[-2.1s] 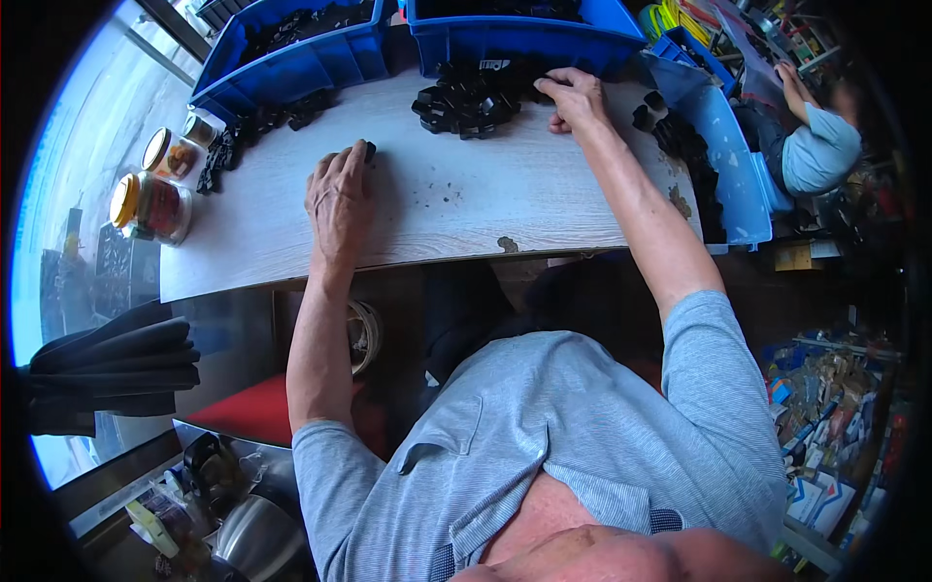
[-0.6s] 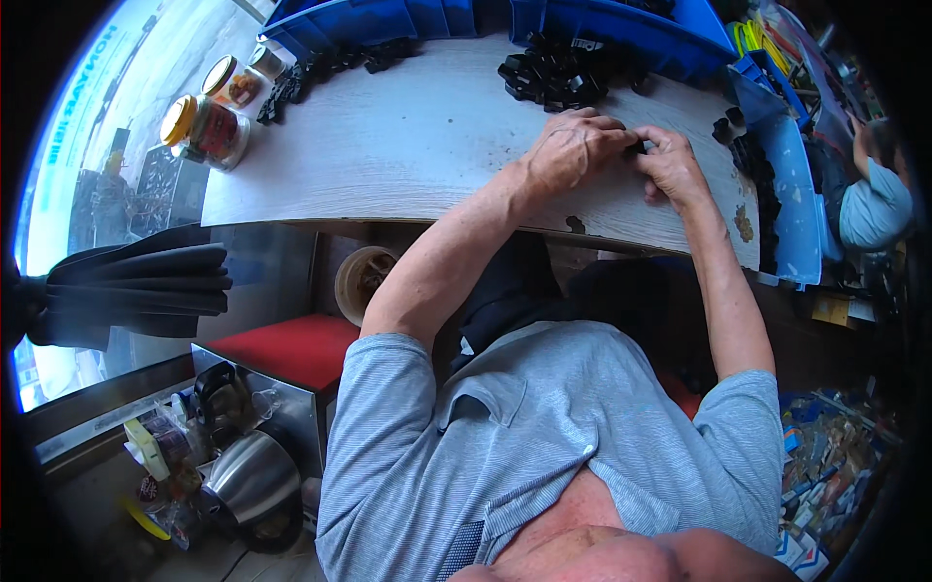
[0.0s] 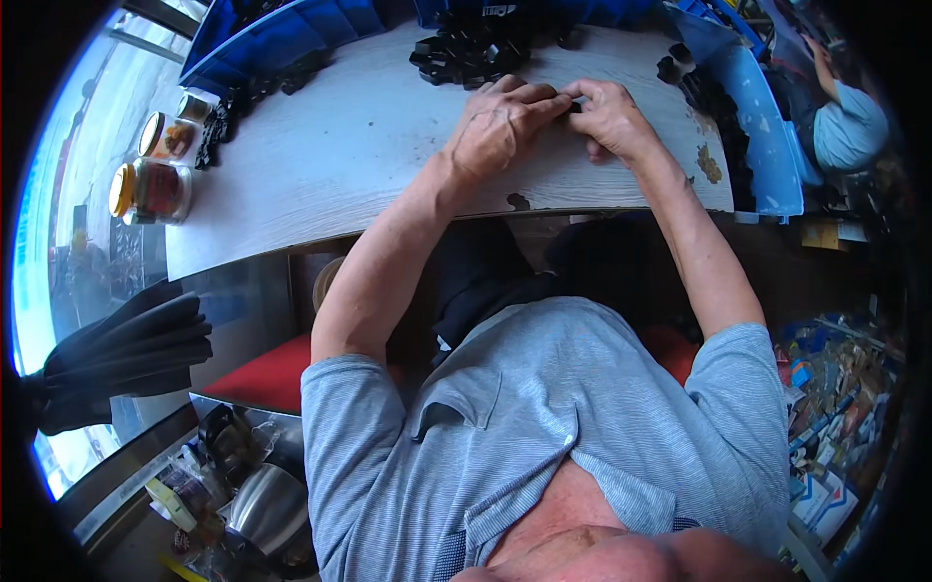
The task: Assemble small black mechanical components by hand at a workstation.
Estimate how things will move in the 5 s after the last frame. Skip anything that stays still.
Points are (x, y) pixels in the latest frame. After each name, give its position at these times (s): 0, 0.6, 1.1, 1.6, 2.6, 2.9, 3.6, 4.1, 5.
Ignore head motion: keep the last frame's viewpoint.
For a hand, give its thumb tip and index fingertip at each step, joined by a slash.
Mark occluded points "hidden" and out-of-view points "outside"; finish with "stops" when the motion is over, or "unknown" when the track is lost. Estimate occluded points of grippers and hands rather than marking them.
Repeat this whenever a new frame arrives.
black rectangular housing: (575, 106) (563, 103) (574, 84) (667, 81) hidden hidden hidden hidden hidden
small black plastic insert: hidden hidden (355, 83) (430, 100) (472, 102) (548, 83) hidden hidden hidden
black rectangular housing: hidden hidden hidden hidden (564, 82) (566, 86) (577, 96) (589, 73) hidden
left hand: (546, 123)/(570, 101) (307, 68)/(294, 73) (350, 97)/(349, 92) (419, 117)/(423, 98) (464, 120)/(465, 99) (530, 87)/(543, 66) (543, 114)/(576, 84) (496, 91)/(484, 44) (364, 51)/(357, 28)
right hand: (574, 121)/(563, 101) (561, 115)/(567, 99) (573, 96)/(579, 88) (656, 58)/(659, 61) (573, 91)/(580, 79) (565, 99)/(562, 80) (569, 109)/(560, 92) (585, 84)/(595, 73) (637, 72)/(640, 72)

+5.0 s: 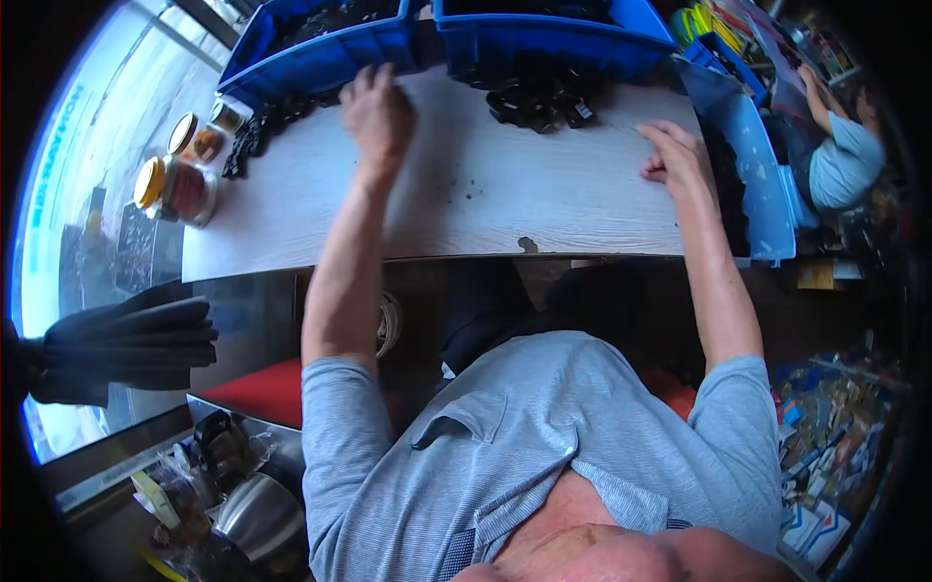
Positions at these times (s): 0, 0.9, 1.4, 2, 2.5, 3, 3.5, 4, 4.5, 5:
black rectangular housing: (581, 112) (594, 112) (597, 125) (586, 135) (582, 139) (533, 146) (536, 144) (537, 150) (537, 148) (549, 158)
small black plastic insert: hidden hidden hidden hidden hidden (503, 130) (524, 142) (527, 159) (522, 141) hidden
left hand: (395, 87)/(391, 64) (399, 119)/(392, 112) (399, 115)/(390, 109) (433, 139)/(424, 121) (402, 160)/(407, 135) (503, 130)/(501, 121) (522, 154)/(524, 133) (510, 166)/(528, 144) (511, 155)/(521, 131) (524, 158)/(549, 145)
right hand: (640, 125)/(643, 124) (598, 119)/(600, 121) (600, 135)/(602, 138) (588, 143)/(594, 145) (584, 150)/(587, 149) (539, 161)/(544, 159) (531, 162)/(534, 164) (537, 163)/(542, 160) (537, 166)/(537, 155) (541, 171)/(536, 151)

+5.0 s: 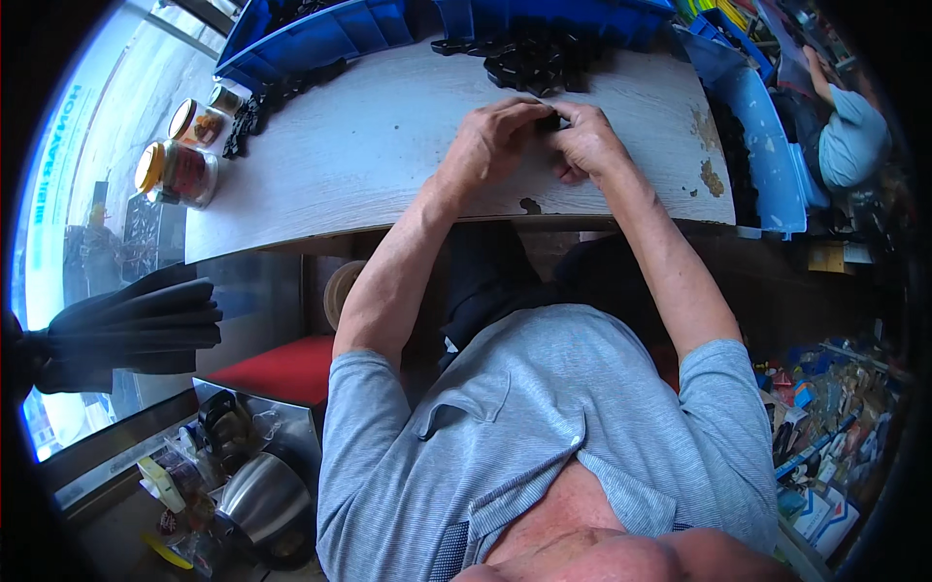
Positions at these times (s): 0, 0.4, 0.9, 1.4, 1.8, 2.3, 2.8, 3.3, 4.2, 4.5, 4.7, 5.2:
black rectangular housing: (549, 124) (561, 126) (555, 125) (671, 106) hidden hidden hidden hidden hidden hidden hidden hidden
small black plastic insert: hidden hidden hidden hidden (370, 69) (374, 67) (471, 101) (497, 104) (527, 108) (522, 114) (519, 120) (520, 125)
black rectangular housing: hidden hidden hidden hidden hidden hidden (564, 109) (563, 108) (611, 99) stops
black rectangular housing: hidden hidden hidden hidden hidden hidden (534, 97) (534, 97) (542, 105) (536, 114) (535, 121) (537, 122)
left hand: (524, 123)/(548, 109) (530, 146)/(556, 121) (521, 147)/(539, 113) (366, 78)/(362, 61) (371, 81)/(365, 65) (372, 80)/(368, 66) (468, 113)/(466, 98) (494, 112)/(491, 98) (525, 114)/(528, 97) (516, 123)/(523, 103) (516, 125)/(522, 105) (518, 130)/(530, 107)
right hand: (542, 137)/(536, 117) (549, 139)/(539, 119) (542, 137)/(542, 119) (667, 96)/(674, 99) (587, 81)/(599, 87) (572, 84)/(583, 85) (584, 84)/(596, 93) (559, 109)/(576, 114) (538, 124)/(544, 114) (531, 135)/(538, 118) (534, 139)/(540, 124) (539, 140)/(542, 122)

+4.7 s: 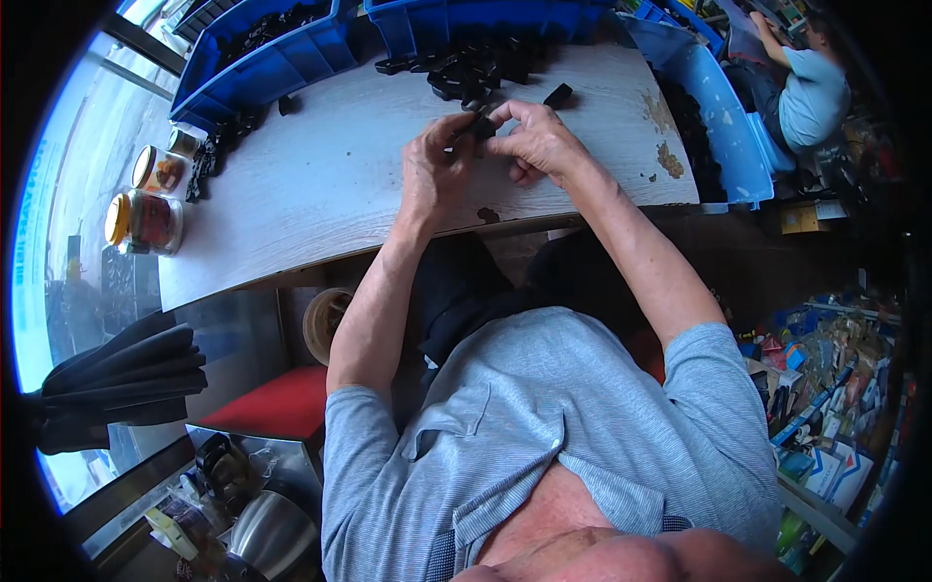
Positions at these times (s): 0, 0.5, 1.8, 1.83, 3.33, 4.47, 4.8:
small black plastic insert: (467, 129) (469, 135) (457, 134) (458, 134) (559, 121) hidden hidden
black rectangular housing: (558, 96) (558, 96) (559, 100) (562, 101) (573, 122) hidden hidden
black rectangular housing: (484, 128) (486, 129) (475, 106) stops
small black plastic insert: (287, 105) (287, 105) (287, 105) (287, 105) (287, 105) (307, 109) (353, 118)
left hand: (465, 136)/(469, 114) (467, 140)/(476, 115) (454, 154)/(450, 124) (453, 154)/(448, 124) (556, 138)/(554, 117) (303, 114)/(299, 101) (344, 133)/(348, 112)
right hand: (485, 147)/(489, 131) (490, 147)/(490, 129) (553, 114)/(552, 89) (553, 115)/(552, 92) (552, 128)/(555, 134) (602, 98)/(608, 83) (496, 115)/(497, 78)

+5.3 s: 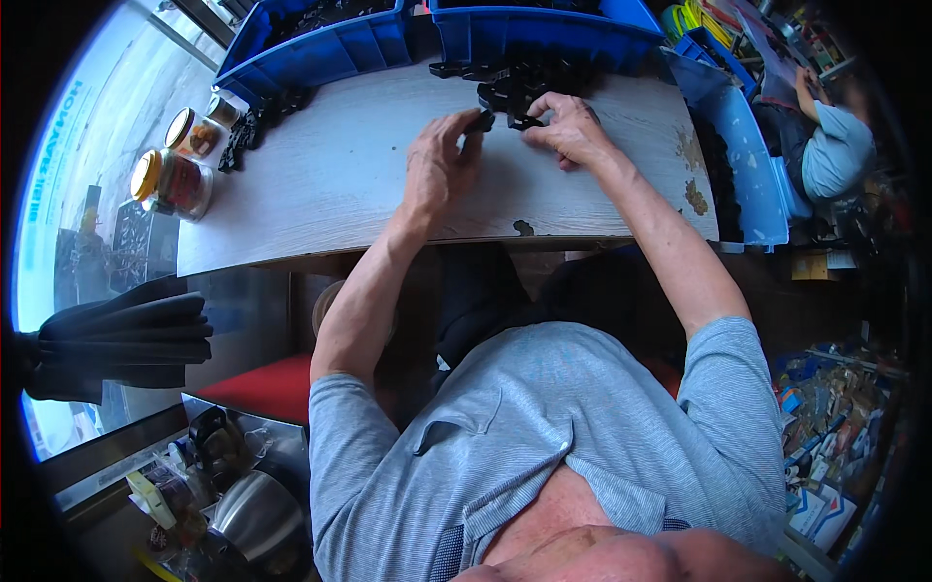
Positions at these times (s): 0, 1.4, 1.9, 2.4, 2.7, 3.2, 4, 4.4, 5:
black rectangular housing: (524, 122) (550, 131) (542, 130) (534, 131) (537, 129) (540, 124) (538, 123) (549, 114) (685, 108)
bunch of black plastic inserts: (245, 134) (245, 134) (245, 134) (245, 134) (252, 120) (324, 118) (314, 129) stops
small black plastic insert: hidden hidden hidden hidden hidden (243, 123) (252, 145) (261, 156) (299, 176)
left hand: (477, 132)/(480, 109) (523, 143)/(546, 123) (518, 150)/(540, 126) (340, 89)/(304, 78) (271, 110)/(247, 107) (332, 114)/(315, 98) (252, 137)/(246, 140) (261, 150)/(259, 146) (291, 176)/(299, 160)
right hand: (528, 134)/(529, 112) (547, 146)/(539, 129) (539, 143)/(534, 130) (537, 143)/(543, 130) (536, 141)/(544, 128) (539, 136)/(549, 125) (534, 135)/(543, 124) (546, 126)/(556, 115) (678, 108)/(683, 110)

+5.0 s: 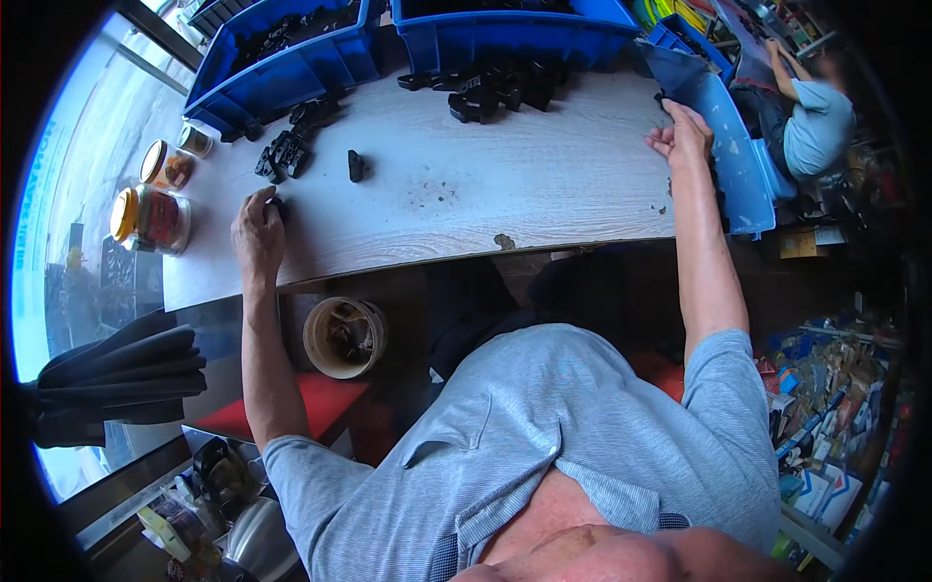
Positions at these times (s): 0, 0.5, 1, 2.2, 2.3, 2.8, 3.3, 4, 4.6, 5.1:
small black plastic insert: (274, 204) (302, 209) (316, 198) (496, 147) (496, 145) (494, 148) hidden hidden hidden hidden
black rectangular housing: hidden (557, 99) (542, 102) (505, 147) (505, 147) (499, 147) (504, 149) (596, 102) hidden hidden
small black plastic insert: (355, 164) (355, 164) (355, 164) (355, 164) (355, 164) (355, 164) (355, 164) (366, 159) (456, 160) (451, 161)
black rectangular housing: hidden hidden hidden hidden hidden hidden hidden hidden (539, 89) (523, 110)
left hand: (266, 204)/(273, 186) (293, 217)/(302, 191) (307, 214)/(312, 188) (481, 152)/(493, 130) (483, 158)/(497, 137) (481, 155)/(494, 135) (477, 171)/(499, 145) (370, 160)/(359, 153) (445, 177)/(449, 153) (443, 176)/(445, 154)
right hand: (654, 100)/(659, 101) (539, 111)/(551, 96) (542, 112)/(555, 112) (500, 159)/(502, 162) (503, 161)/(504, 160) (504, 159)/(496, 134) (501, 164)/(494, 148) (598, 113)/(604, 108) (521, 105)/(527, 76) (524, 97)/(536, 100)

